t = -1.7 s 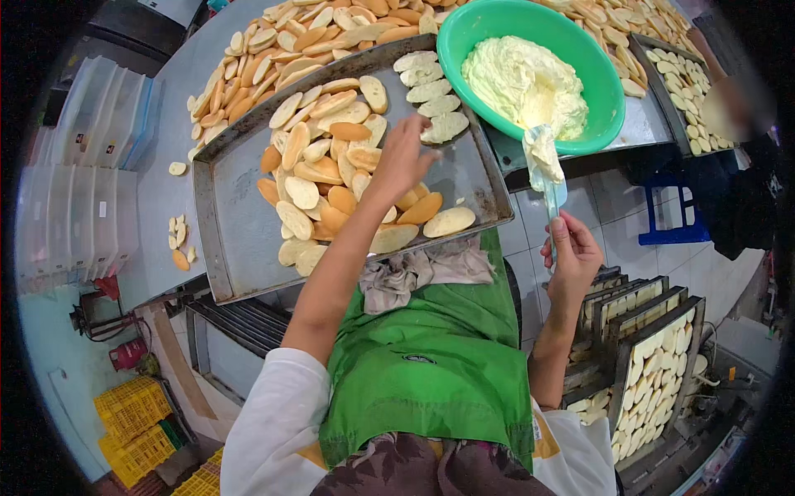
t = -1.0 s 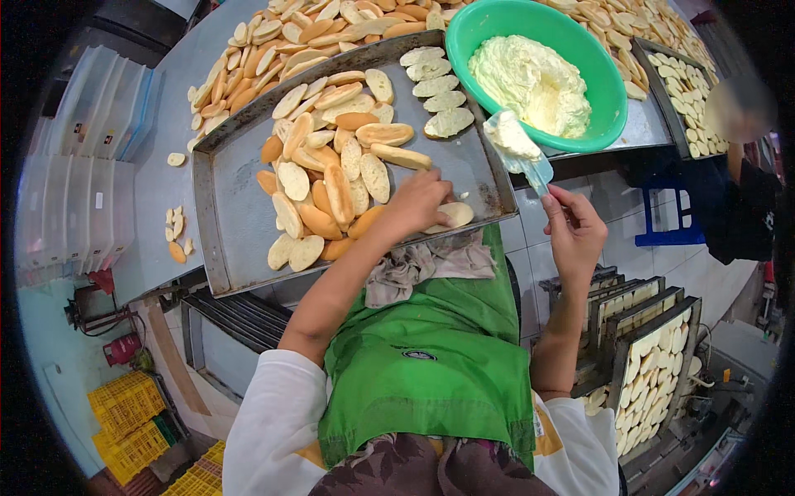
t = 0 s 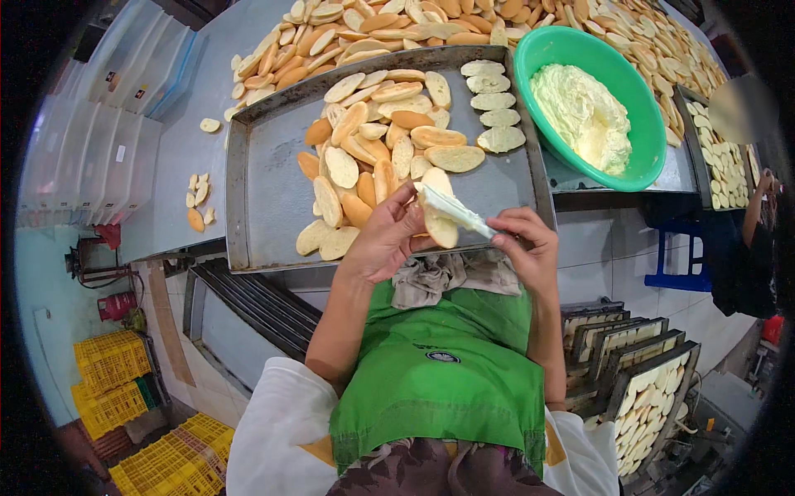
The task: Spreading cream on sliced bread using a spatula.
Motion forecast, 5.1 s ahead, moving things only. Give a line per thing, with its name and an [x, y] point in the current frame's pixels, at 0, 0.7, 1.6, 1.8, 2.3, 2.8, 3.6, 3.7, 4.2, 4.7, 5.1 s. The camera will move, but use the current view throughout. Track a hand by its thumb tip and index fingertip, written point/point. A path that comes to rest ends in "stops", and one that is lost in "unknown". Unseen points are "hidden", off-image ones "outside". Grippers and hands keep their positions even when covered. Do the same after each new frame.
light blue spatula: [470, 219] [485, 221] [498, 213] [555, 209] [598, 214] [601, 214] [513, 214] [531, 204] [514, 216] [530, 209] [557, 220]
oval bread slice: [439, 208] [450, 215] [449, 187] [467, 173] [512, 162] stops
oval bread slice: [455, 157] [455, 157] [455, 157] [455, 157] [455, 157] [462, 160] [485, 177] [488, 188] [472, 173] [502, 229] [510, 219]
left hand: [415, 205]/[427, 182] [434, 214]/[436, 178] [455, 213]/[416, 157] [468, 193]/[437, 148] [503, 179]/[483, 150] [455, 173]/[454, 146] [449, 182]/[448, 171] [453, 187]/[458, 174] [457, 199]/[447, 147] [485, 238]/[486, 182] [494, 244]/[499, 183]
right hand: [495, 241]/[495, 222] [510, 235]/[515, 222] [513, 242]/[512, 231] [555, 240]/[554, 230] [599, 246]/[596, 235] [600, 246]/[597, 236] [522, 245]/[526, 233] [531, 239]/[538, 225] [537, 243]/[542, 225] [551, 233]/[556, 220] [564, 244]/[573, 229]

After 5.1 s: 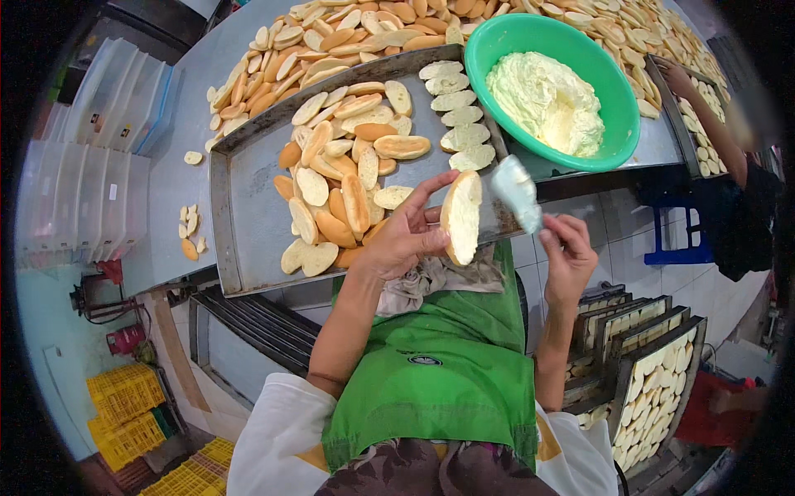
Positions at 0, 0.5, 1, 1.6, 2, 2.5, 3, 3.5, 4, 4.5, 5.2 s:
light blue spatula: [527, 211] [550, 202] [580, 206] [578, 204] [629, 146] [633, 146] [593, 123] [603, 134] [457, 217] [468, 210] [514, 179]
oval bread slice: [462, 218] [477, 228] [457, 193] [477, 184] stops
oval bread slice: [402, 146] [402, 146] [402, 146] [402, 146] [402, 146] [402, 146] [406, 147] [404, 143] [390, 196] [376, 185] [408, 215]
left hand: [451, 245]/[459, 182] [472, 247]/[466, 185] [452, 210]/[425, 173] [471, 202]/[445, 182] [450, 200]/[434, 171] [463, 200]/[446, 177] [401, 156]/[410, 137] [403, 167]/[397, 138] [373, 199]/[389, 162] [372, 189]/[373, 161] [398, 228]/[401, 164]
right hand: [537, 234]/[544, 218] [561, 230]/[570, 215] [581, 234]/[593, 223] [581, 235]/[592, 222] [642, 184]/[644, 174] [644, 185]/[646, 177] [603, 120]/[603, 122] [628, 146]/[626, 151] [495, 221]/[492, 206] [497, 219]/[498, 207] [516, 211]/[512, 202]

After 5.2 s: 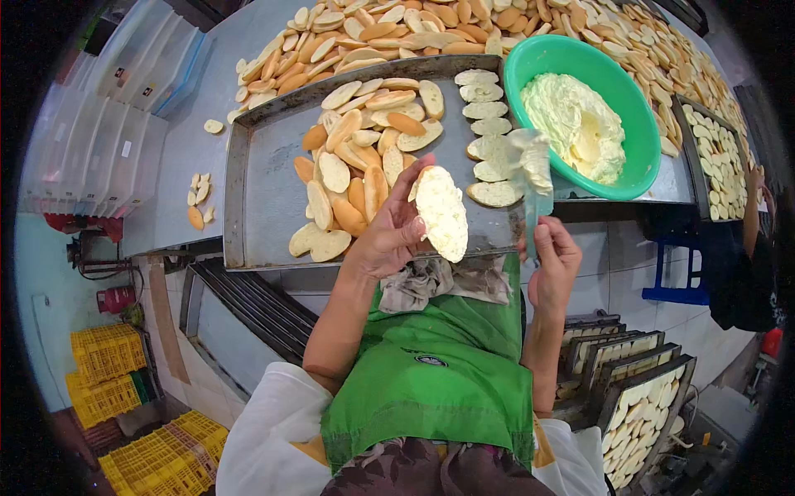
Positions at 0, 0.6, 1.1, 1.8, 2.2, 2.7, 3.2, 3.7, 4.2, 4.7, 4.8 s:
light blue spatula: [537, 196] [552, 224] [574, 229] [584, 217] [505, 221] [500, 216] [482, 221] [493, 271] [497, 251] [500, 222] [510, 216]
oval bread slice: [441, 213] [455, 211] [485, 223] [502, 220] stops
oval bread slice: [426, 194] [426, 194] [426, 194] [427, 194] [442, 194] [423, 198] [445, 233] [448, 223] [447, 220] [458, 221] [462, 221]
left hand: [424, 225]/[431, 164] [445, 225]/[432, 180] [463, 232]/[455, 204] [415, 193]/[426, 168] [431, 194]/[442, 179] [422, 213]/[422, 176] [437, 237]/[444, 191] [429, 232]/[447, 192] [440, 223]/[450, 200] [442, 218]/[453, 197] [449, 222]/[456, 196]
right hand: [535, 227]/[532, 218] [553, 252]/[549, 244] [575, 257]/[572, 248] [583, 248]/[578, 238] [518, 245]/[520, 235] [521, 241]/[526, 227] [507, 241]/[512, 227] [527, 279]/[523, 273] [531, 268]/[528, 257] [535, 253]/[532, 237] [545, 250]/[540, 234]

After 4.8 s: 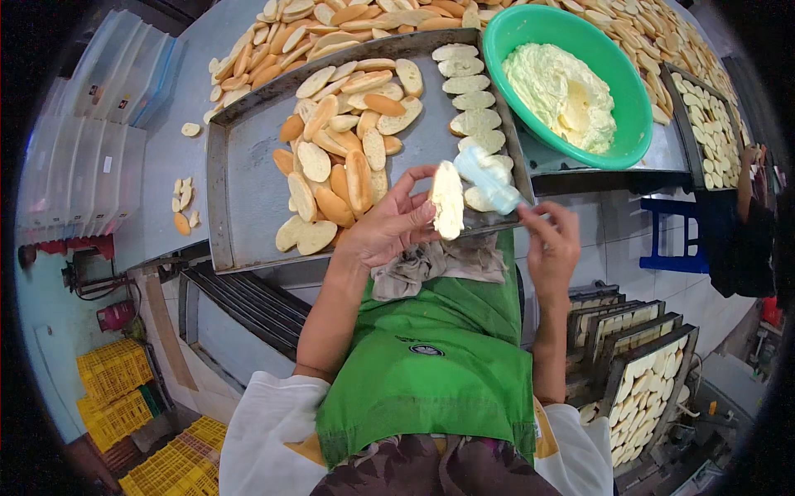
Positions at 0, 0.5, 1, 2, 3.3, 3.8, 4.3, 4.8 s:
light blue spatula: [499, 191] [590, 191] [595, 194] [604, 187] [587, 149] [472, 190] [454, 194] [471, 245]
oval bread slice: [447, 200] [486, 191] [490, 187] [448, 216] stops
oval bread slice: hidden hidden hidden hidden [365, 187] [379, 182] [414, 216] [404, 201]
left hand: [434, 202]/[440, 173] [485, 187]/[471, 171] [486, 185]/[469, 168] [393, 192]/[393, 183] [361, 196]/[355, 163] [369, 192]/[371, 149] [396, 210]/[400, 167] [389, 204]/[397, 163]
right hand: [539, 224]/[532, 208] [591, 231]/[600, 215] [595, 234]/[605, 220] [606, 227]/[613, 212] [615, 174]/[608, 167] [501, 214]/[501, 196] [486, 209]/[488, 196] [507, 242]/[505, 239]

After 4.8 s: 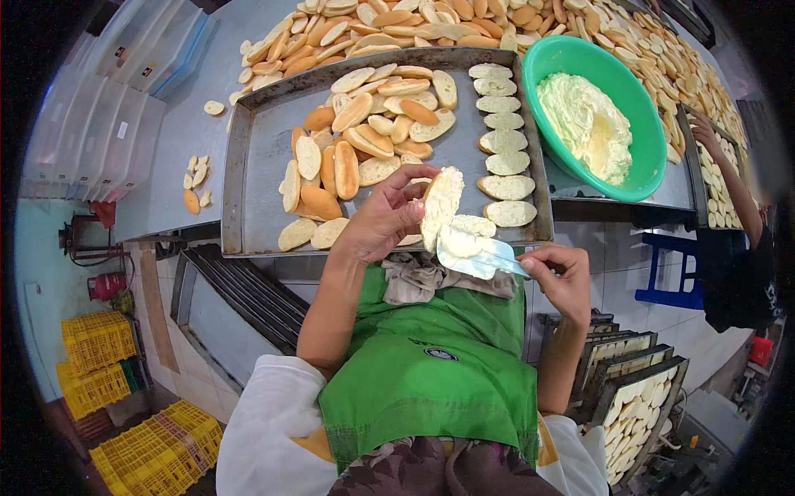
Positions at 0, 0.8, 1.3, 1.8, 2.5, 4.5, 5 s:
light blue spatula: [493, 258] [549, 228] [617, 206] [609, 157] [548, 206] [602, 220] [607, 220]
oval bread slice: [441, 207] [459, 199] [467, 206] stops
oval bread slice: [410, 231] [410, 231] [410, 231] [381, 229] [429, 193] [524, 227] [519, 231]
left hand: [426, 208]/[434, 170] [456, 190]/[466, 181] [421, 215]/[421, 201] [396, 217]/[405, 194] [416, 192]/[422, 166] [508, 232]/[513, 215] [431, 185]/[454, 173]
right hand: [527, 259]/[525, 256] [567, 249]/[567, 242] [619, 234]/[623, 228] [630, 164]/[629, 165] [568, 236]/[570, 226] [593, 248]/[604, 238] [595, 251]/[605, 242]

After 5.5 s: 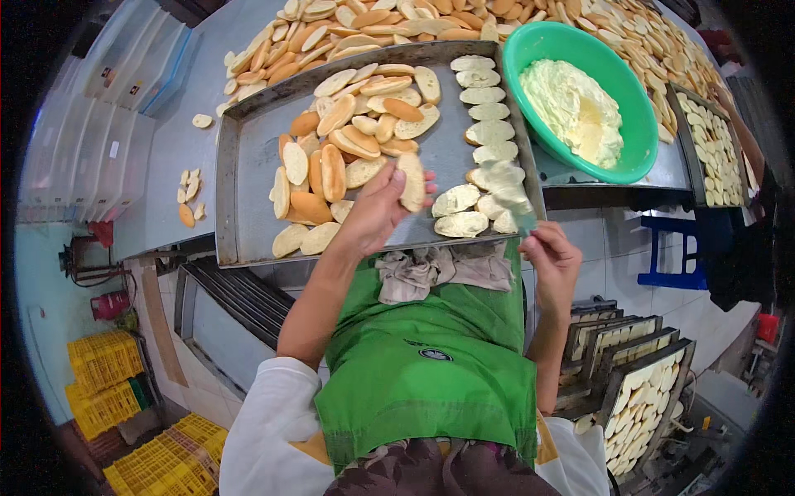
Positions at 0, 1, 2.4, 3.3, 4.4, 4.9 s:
light blue spatula: [519, 211] [479, 221] [598, 208] [479, 190] [472, 194] [484, 201]
oval bread slice: [411, 181] [436, 205] [446, 181] hidden hidden hidden
golden-crusted bread slice: [402, 109] [402, 109] [404, 110] [418, 150] [442, 188] [441, 197]
left hand: [403, 169]/[417, 162] [421, 206]/[423, 172] [406, 103]/[415, 94] [398, 142]/[408, 129] [424, 186]/[428, 159] [428, 203]/[434, 172]
right hand: [524, 243]/[528, 230] [502, 238]/[508, 222] [587, 242]/[600, 229] [502, 223]/[499, 210] [498, 218]/[502, 202] [508, 224]/[514, 207]

